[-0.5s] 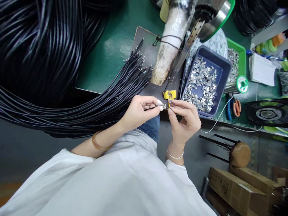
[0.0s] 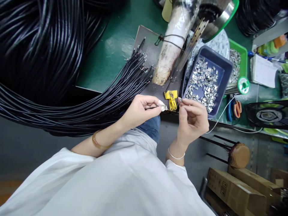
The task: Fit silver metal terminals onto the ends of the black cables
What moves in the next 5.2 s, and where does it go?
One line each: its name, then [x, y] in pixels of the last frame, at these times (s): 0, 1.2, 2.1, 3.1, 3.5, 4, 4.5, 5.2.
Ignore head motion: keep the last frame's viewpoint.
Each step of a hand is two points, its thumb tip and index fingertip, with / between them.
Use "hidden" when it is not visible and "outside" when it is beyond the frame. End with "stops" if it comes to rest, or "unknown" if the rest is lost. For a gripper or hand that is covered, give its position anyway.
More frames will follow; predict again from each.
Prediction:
black cable with stripped end: [153, 107] [153, 106] [153, 98] stops
left hand: [165, 111]/[165, 111] [163, 110]/[162, 110] [165, 101]/[164, 103] [162, 97]/[163, 98] [163, 100]/[163, 99] [165, 98]/[164, 97] [163, 99]/[164, 98] [164, 96]/[165, 96]
right hand: [179, 109]/[180, 107] [171, 111]/[173, 111] [166, 106]/[168, 108] [166, 101]/[167, 101] [191, 108]/[203, 102] [167, 100]/[169, 100] [166, 102]/[168, 103] [167, 100]/[167, 100]

